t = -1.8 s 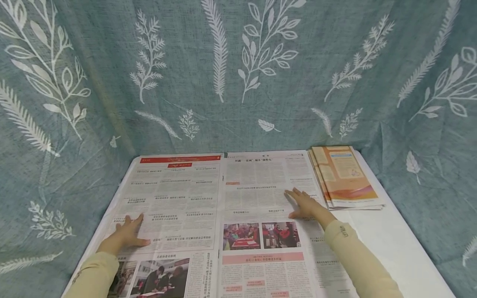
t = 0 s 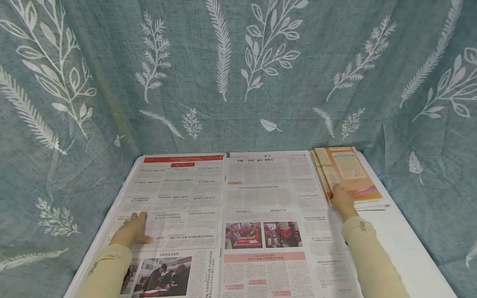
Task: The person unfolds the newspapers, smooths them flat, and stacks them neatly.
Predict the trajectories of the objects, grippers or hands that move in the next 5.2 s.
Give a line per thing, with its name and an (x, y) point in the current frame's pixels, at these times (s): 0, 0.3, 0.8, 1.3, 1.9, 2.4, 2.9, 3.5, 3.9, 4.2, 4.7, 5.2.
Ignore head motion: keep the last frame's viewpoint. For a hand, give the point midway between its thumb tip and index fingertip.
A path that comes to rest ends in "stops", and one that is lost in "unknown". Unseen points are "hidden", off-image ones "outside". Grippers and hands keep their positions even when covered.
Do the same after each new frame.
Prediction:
newspaper with orange back page: (347, 175) (347, 174) (344, 174) (333, 173) (321, 173) (305, 177) (284, 182) (269, 186) stops
right hand: (322, 193) (321, 192) (324, 189) (314, 183) (304, 180) (283, 184) (260, 190) (240, 208) (241, 208) (241, 210) (248, 201) (262, 197)

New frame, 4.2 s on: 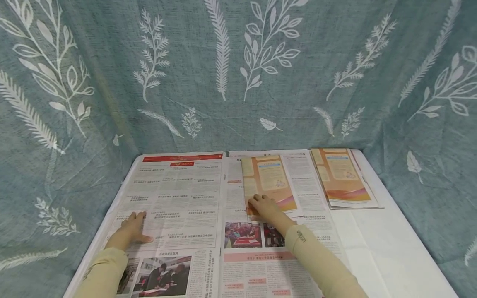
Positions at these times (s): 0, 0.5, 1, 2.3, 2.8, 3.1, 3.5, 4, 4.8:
left hand: (143, 223) (166, 217) (207, 204) (263, 213) (255, 213) (251, 212) (249, 208) (247, 204) (260, 207)
right hand: (240, 209) (247, 200) (261, 196) (292, 193) (291, 198) (291, 200) (292, 202) (282, 199) (279, 189)

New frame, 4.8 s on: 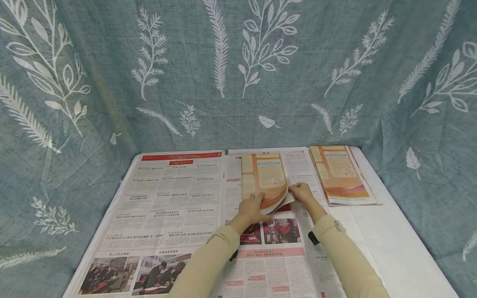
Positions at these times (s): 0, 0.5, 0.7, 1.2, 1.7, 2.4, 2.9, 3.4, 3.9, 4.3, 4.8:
newspaper with orange back page: (265, 182) (264, 181) (264, 181) (264, 183) (263, 183) (262, 181) (257, 178) (252, 180) (246, 181) (242, 182) (241, 184)
left hand: (259, 205) (257, 202) (255, 200) (250, 197) (245, 195) (240, 195) (235, 191) (224, 183) (210, 175) (197, 179) (184, 189)
right hand: (278, 188) (274, 185) (275, 187) (271, 198) stops

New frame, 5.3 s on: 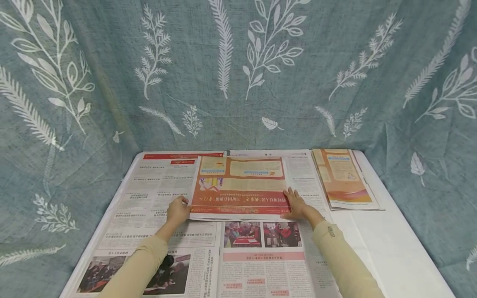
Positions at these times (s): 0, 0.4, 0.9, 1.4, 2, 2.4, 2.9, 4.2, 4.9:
left hand: (182, 204) (182, 204) (195, 205) (204, 212) (204, 211) (201, 210) (197, 208) (191, 197) (188, 199)

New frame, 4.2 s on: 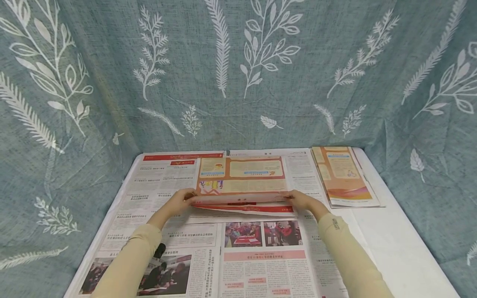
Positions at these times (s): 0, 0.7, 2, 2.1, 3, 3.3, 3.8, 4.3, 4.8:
newspaper with orange back page: (241, 188) (242, 187) (242, 195) (243, 195) (243, 202) (243, 202) (246, 204) stops
right hand: (269, 195) (270, 195) (279, 191) (280, 192) (278, 193) (278, 193) (277, 199) (280, 193) (279, 192)

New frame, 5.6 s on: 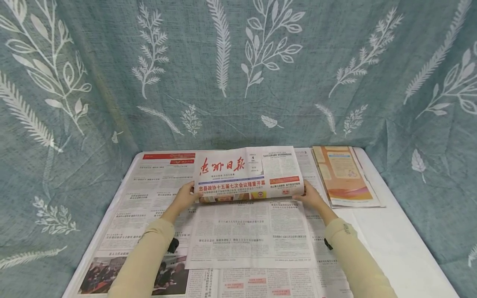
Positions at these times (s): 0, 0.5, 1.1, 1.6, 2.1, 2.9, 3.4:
newspaper with orange back page: (249, 205) (251, 206) (252, 207) (252, 206) (254, 207) (257, 212) (258, 213)
left hand: (195, 188) (195, 188) (195, 181) (205, 181) (218, 200) (217, 209) (217, 212)
right hand: (283, 186) (286, 185) (285, 178) (276, 183) (273, 191) (275, 202) (276, 205)

